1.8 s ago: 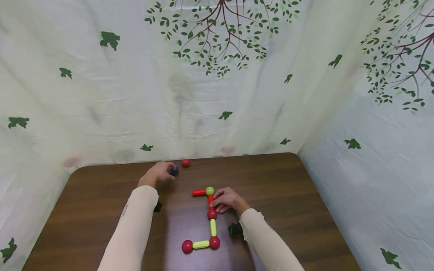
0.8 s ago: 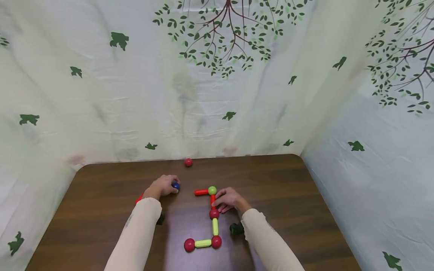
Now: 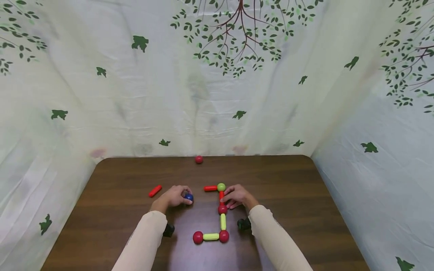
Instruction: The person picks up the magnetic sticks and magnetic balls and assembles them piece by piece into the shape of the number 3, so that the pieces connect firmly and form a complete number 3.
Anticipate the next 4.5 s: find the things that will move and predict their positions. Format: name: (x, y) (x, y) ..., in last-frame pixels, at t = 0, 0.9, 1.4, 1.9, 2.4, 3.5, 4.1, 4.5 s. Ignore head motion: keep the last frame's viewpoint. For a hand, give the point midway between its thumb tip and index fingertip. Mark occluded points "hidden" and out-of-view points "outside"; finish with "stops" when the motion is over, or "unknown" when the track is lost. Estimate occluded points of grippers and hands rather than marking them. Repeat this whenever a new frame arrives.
blue magnetic ball: (189, 198) (196, 191) (198, 189) stops
left hand: (186, 199) (192, 192) (196, 190) (197, 190) (197, 189) (153, 190) (151, 191) (155, 197)

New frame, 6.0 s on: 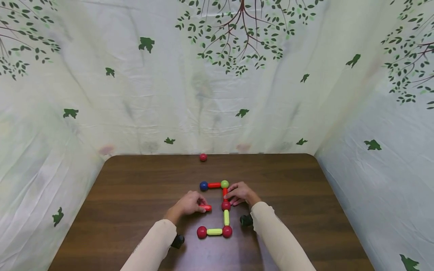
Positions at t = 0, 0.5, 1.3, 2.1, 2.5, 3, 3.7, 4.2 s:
red magnetic stick: (205, 208) (213, 206) stops
red magnetic ball: (203, 157) (203, 157) (203, 157) (203, 157) (203, 157) (203, 157) (195, 165) (184, 181)
left hand: (200, 209) (207, 208) (210, 207) (211, 204) (201, 180) (197, 160) (192, 167) (181, 185)

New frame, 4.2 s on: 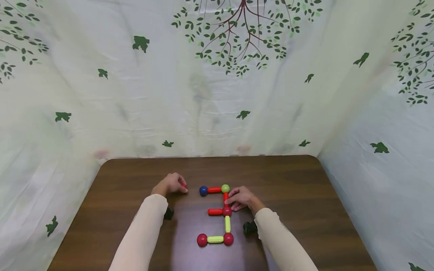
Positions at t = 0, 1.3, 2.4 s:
red magnetic ball: (183, 186) (198, 211) (202, 213)
left hand: (180, 189) (195, 212) (200, 213)

